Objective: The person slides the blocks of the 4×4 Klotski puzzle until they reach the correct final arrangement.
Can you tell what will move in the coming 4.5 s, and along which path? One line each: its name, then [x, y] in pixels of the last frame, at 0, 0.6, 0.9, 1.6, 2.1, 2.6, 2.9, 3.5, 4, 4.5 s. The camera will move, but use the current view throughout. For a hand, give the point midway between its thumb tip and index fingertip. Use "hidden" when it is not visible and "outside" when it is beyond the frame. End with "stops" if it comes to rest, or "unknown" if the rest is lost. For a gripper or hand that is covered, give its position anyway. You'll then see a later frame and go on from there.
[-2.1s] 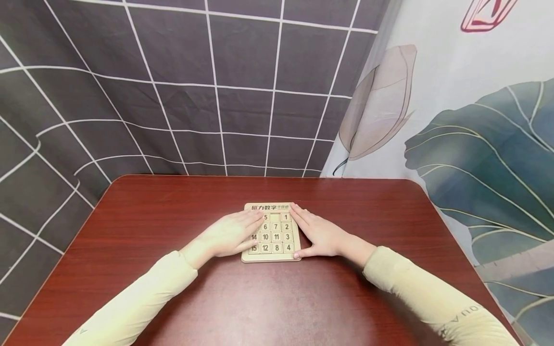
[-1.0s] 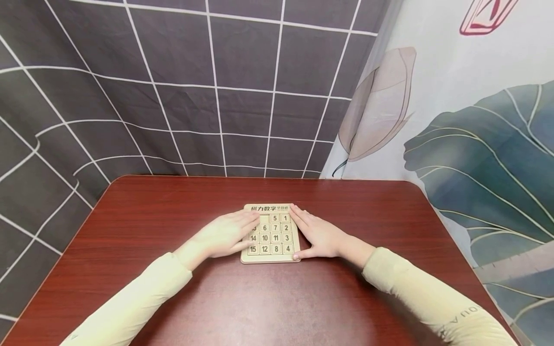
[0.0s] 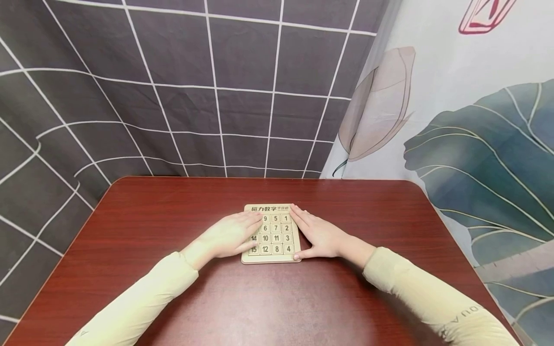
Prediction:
left hand: [263, 233] [252, 240] [251, 242] [253, 230] [253, 245] [253, 250] [253, 243] [253, 257] [252, 263] [253, 254]

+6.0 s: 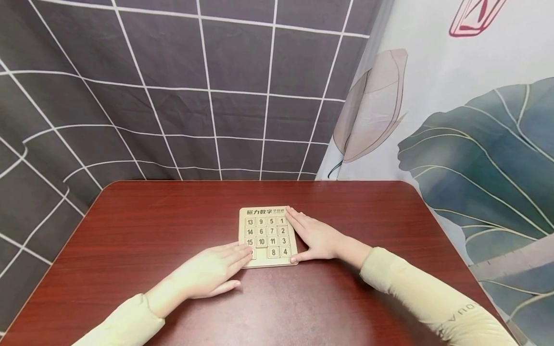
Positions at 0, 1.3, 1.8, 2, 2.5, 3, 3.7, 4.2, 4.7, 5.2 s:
wooden number tile 8: [274, 252] [261, 252] hidden hidden hidden hidden hidden hidden hidden hidden
wooden number tile 4: [285, 252] [285, 252] [285, 252] [285, 252] [274, 252] stops
left hand: [250, 271] [260, 271] [278, 269] [280, 269] [270, 269] [272, 263] [281, 258] [280, 267] [279, 245] [279, 246]

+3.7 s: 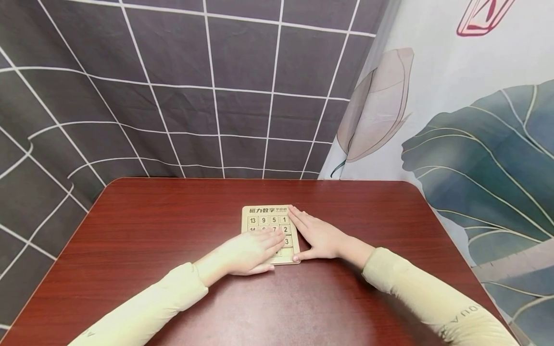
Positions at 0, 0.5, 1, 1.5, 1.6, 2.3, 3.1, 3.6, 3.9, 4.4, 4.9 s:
left hand: [283, 256] [283, 265] [282, 244] [282, 245] [282, 249] [287, 242] [284, 237] [283, 240] [276, 233] [276, 233] [285, 234]

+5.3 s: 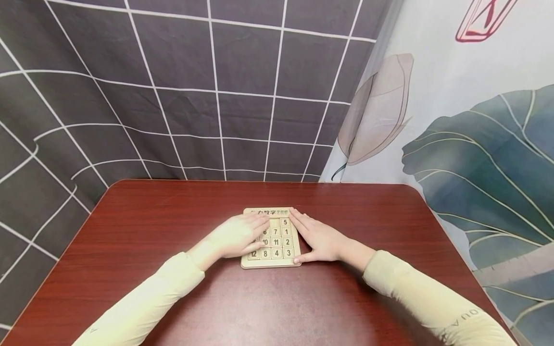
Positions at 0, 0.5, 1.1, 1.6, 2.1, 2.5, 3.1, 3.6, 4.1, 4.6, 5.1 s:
left hand: [271, 234] [264, 236] [273, 236] [253, 236] [256, 237] [264, 237] [253, 246] [253, 239] [253, 244] [252, 257] [252, 252]

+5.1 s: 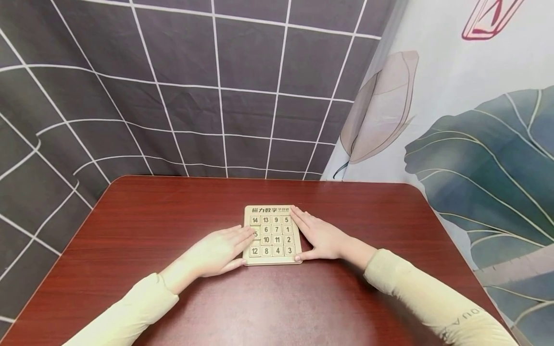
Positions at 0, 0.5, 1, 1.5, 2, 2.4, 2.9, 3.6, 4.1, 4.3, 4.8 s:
wooden number tile 12: [255, 251] [255, 251] [255, 250] [254, 241] stops
wooden number tile 8: [267, 251] [267, 251] [267, 251] [267, 251] [265, 251] [258, 251] [255, 251] hidden hidden hidden hidden
wooden number tile 4: [278, 251] [278, 251] [278, 251] [278, 251] [278, 251] [278, 251] [278, 251] [276, 251] [267, 251] [267, 251] hidden
left hand: [253, 250] [254, 248] [252, 269] [254, 258] [265, 267] [261, 268] [256, 268] [276, 267] [266, 267] [264, 267] [282, 267]

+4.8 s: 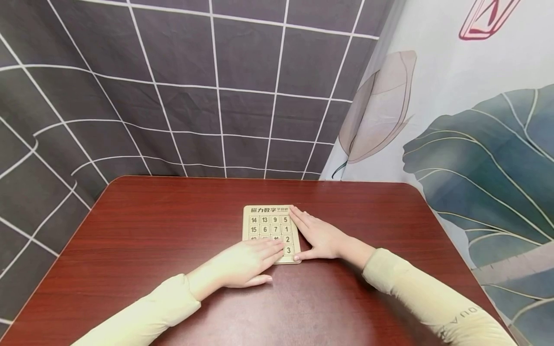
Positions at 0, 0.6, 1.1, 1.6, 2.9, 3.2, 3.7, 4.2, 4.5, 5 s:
wooden number tile 3: [288, 250] [284, 250] [276, 251] hidden [277, 251] stops
left hand: [281, 267] [282, 268] [272, 269] [283, 259] [287, 249] [287, 242] [286, 250] unknown

